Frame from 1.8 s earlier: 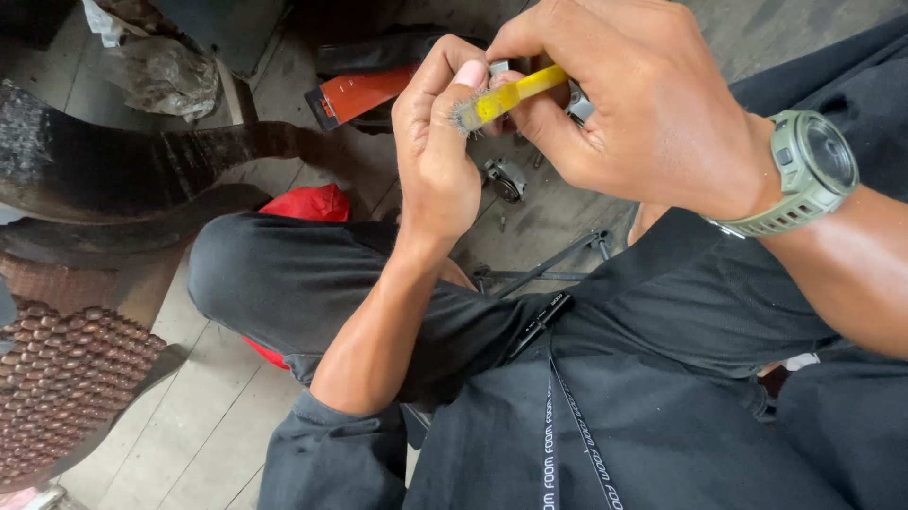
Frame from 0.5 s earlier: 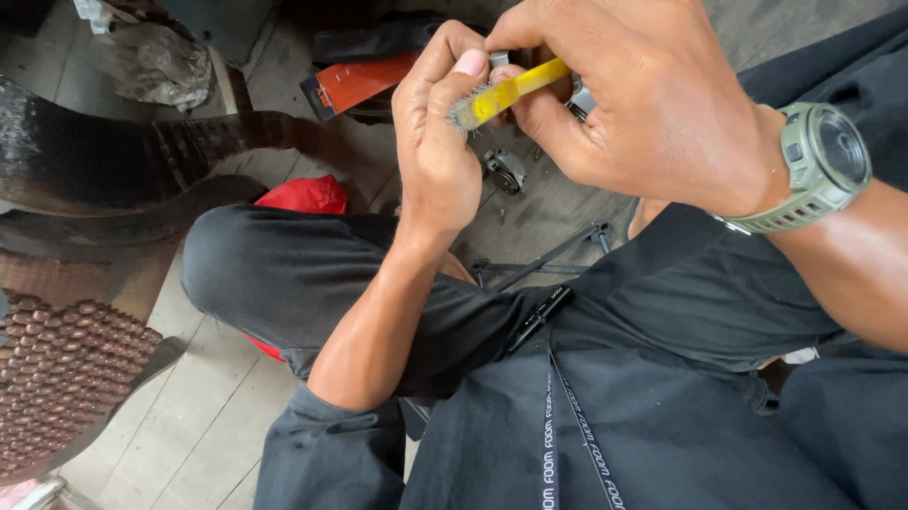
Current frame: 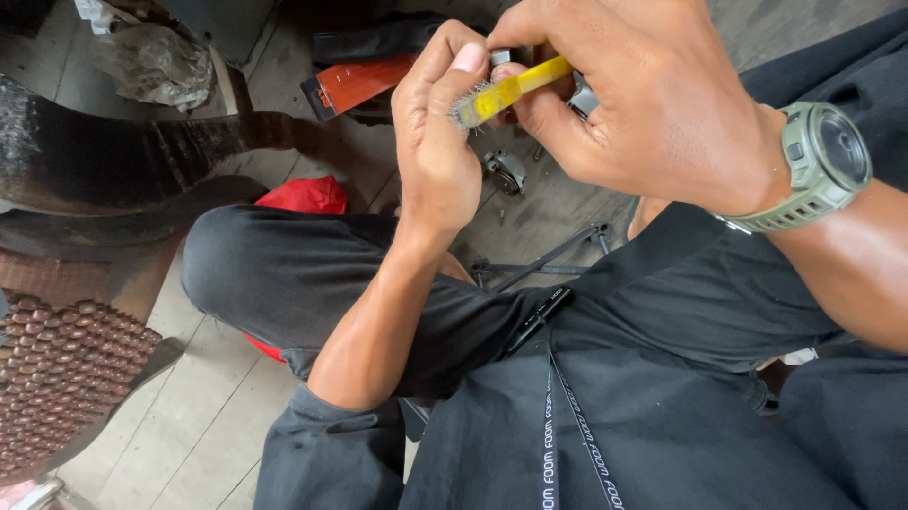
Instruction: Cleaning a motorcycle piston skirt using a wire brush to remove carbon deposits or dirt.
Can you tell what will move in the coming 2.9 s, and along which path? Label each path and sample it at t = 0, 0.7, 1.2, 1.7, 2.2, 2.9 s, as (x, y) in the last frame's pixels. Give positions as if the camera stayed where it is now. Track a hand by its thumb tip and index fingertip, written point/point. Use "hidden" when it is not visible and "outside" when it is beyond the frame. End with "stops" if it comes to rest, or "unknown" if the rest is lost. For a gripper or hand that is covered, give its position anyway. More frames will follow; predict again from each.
left hand: (466, 61)/(493, 80) (461, 71)/(496, 78) (463, 77)/(497, 74) (462, 64)/(491, 89) (455, 68)/(485, 80) (458, 85)/(492, 81)

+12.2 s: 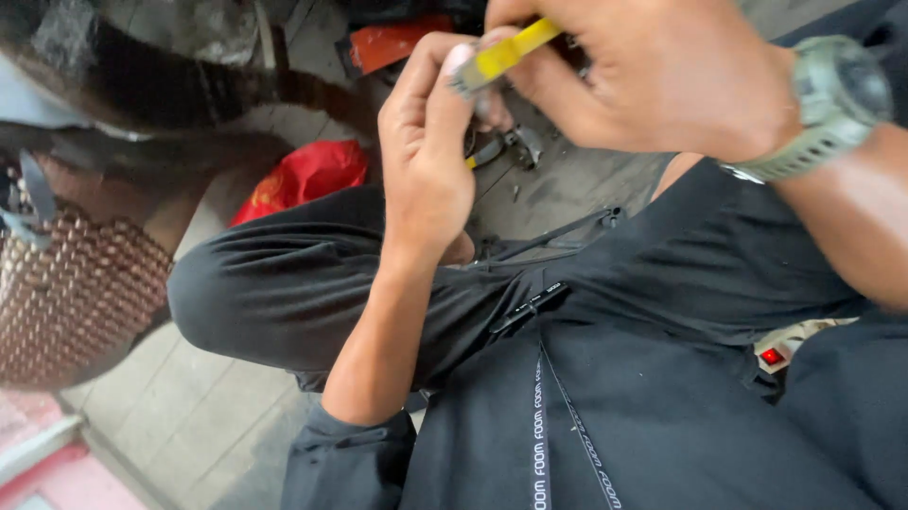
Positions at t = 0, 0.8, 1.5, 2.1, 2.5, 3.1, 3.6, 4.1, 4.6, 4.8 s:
yellow wire brush: (511, 51) (523, 44) (543, 63) (539, 70) (534, 71) (530, 75) (530, 69) (514, 56) (514, 52) (521, 48)
small metal part with pin: hidden (481, 30) (488, 47) (484, 50) (483, 54) (484, 56) (488, 52) (481, 34) (485, 27) (488, 22)
left hand: (464, 61)/(495, 64) (455, 36)/(474, 45) (461, 64)/(474, 61) (443, 51)/(464, 69) (443, 41)/(459, 89) (448, 54)/(465, 73) (459, 60)/(475, 55) (456, 26)/(465, 76) (470, 62)/(466, 37) (475, 58)/(470, 38)
right hand: (515, 50)/(507, 46) (522, 48)/(505, 24) (539, 69)/(521, 40) (539, 68)/(515, 43) (532, 74)/(511, 48) (531, 74)/(513, 50) (534, 72)/(516, 47) (522, 64)/(499, 32) (526, 57)/(498, 22) (534, 61)/(500, 18)

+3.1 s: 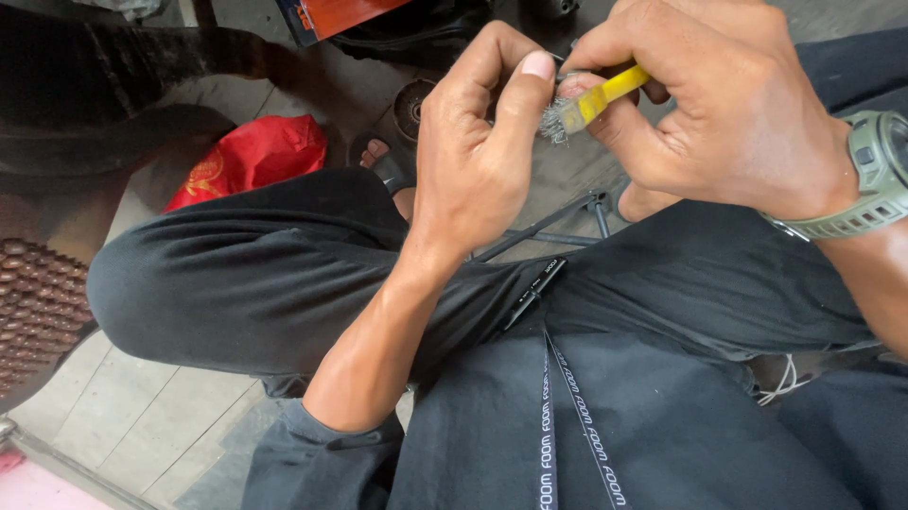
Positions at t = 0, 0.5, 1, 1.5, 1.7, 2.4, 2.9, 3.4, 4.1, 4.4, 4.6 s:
yellow wire brush: (603, 95) (604, 88) (595, 76) (597, 71) (604, 67) (620, 54) (616, 63) (634, 45) (600, 78) (591, 88) (591, 89)
small metal part with pin: (563, 74) (565, 68) (563, 49) (565, 40) (570, 33) (563, 40) (558, 54) (566, 52) (561, 59) (552, 56) (552, 59)
left hand: (537, 75)/(547, 94) (540, 78)/(553, 71) (541, 40)/(537, 93) (543, 77)/(540, 48) (550, 74)/(545, 50) (551, 71)/(550, 49) (541, 61)/(547, 40) (552, 62)/(558, 44) (534, 46)/(540, 103) (528, 39)/(521, 118) (521, 31)/(525, 113)
right hand: (600, 92)/(591, 67) (603, 90)/(595, 64) (599, 83)/(585, 49) (605, 77)/(587, 37) (613, 82)/(589, 33) (602, 84)/(587, 58) (597, 56)/(574, 58) (599, 46)/(572, 62) (602, 80)/(571, 52) (613, 91)/(570, 57) (609, 87)/(574, 52)

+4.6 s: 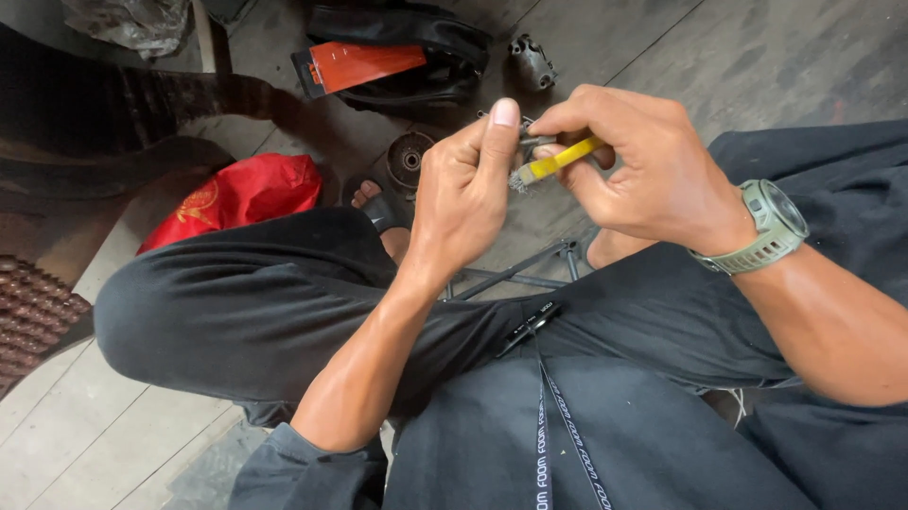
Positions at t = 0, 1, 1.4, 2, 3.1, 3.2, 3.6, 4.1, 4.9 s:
yellow wire brush: (559, 160) (552, 152) (571, 137) (563, 140) (575, 133) (575, 142) (593, 139) (537, 80) (509, 122)
small metal part with pin: (529, 136) (527, 138) (520, 135) (520, 132) (522, 145) (525, 149) (530, 144) (509, 138) (495, 134)
left hand: (506, 115)/(507, 175) (506, 118)/(519, 170) (502, 115)/(502, 176) (505, 116)/(505, 169) (508, 130)/(506, 186) (507, 132)/(505, 187) (514, 136)/(517, 174) (509, 83)/(514, 117) (489, 131)/(499, 150)
right hand: (574, 160)/(546, 132) (568, 158)/(543, 131) (554, 158)/(537, 129) (569, 156)/(544, 129) (548, 150)/(552, 159) (546, 160)/(547, 151) (559, 149)/(546, 150) (534, 99)/(537, 96) (502, 139)/(511, 138)

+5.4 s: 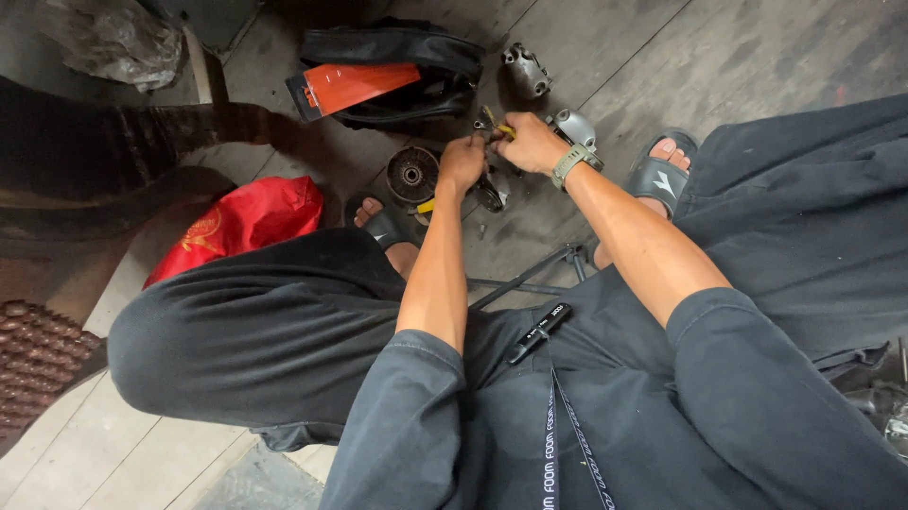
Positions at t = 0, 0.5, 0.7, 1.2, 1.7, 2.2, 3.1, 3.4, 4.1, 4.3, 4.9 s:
yellow wire brush: (502, 129) (504, 131) (504, 132) (554, 58) (534, 57) (530, 11) (535, 101) (569, 59) (566, 124) (602, 67) (612, 65)
grey metal piston: (524, 69) (524, 69) (524, 69) (525, 62) (523, 62) (511, 18) (480, 163) (474, 152) (467, 134) (467, 147) (462, 154)
left hand: (477, 137)/(489, 157) (472, 133)/(485, 156) (476, 133)/(480, 151) (484, 140)/(474, 142) (474, 122)/(466, 128) (427, 81)/(448, 90) (397, 108)/(457, 74) (395, 106)/(480, 82) (410, 110)/(474, 82) (411, 110)/(467, 81) (408, 113)/(461, 84)
right hand: (493, 146)/(502, 145) (498, 151)/(502, 143) (499, 150)/(503, 144) (536, 69)/(559, 50) (523, 78)/(551, 57) (507, 28)/(535, 25) (499, 124)/(518, 129) (522, 102)/(525, 38) (546, 113)/(552, 116) (555, 78)/(561, 88) (568, 79)/(568, 84)

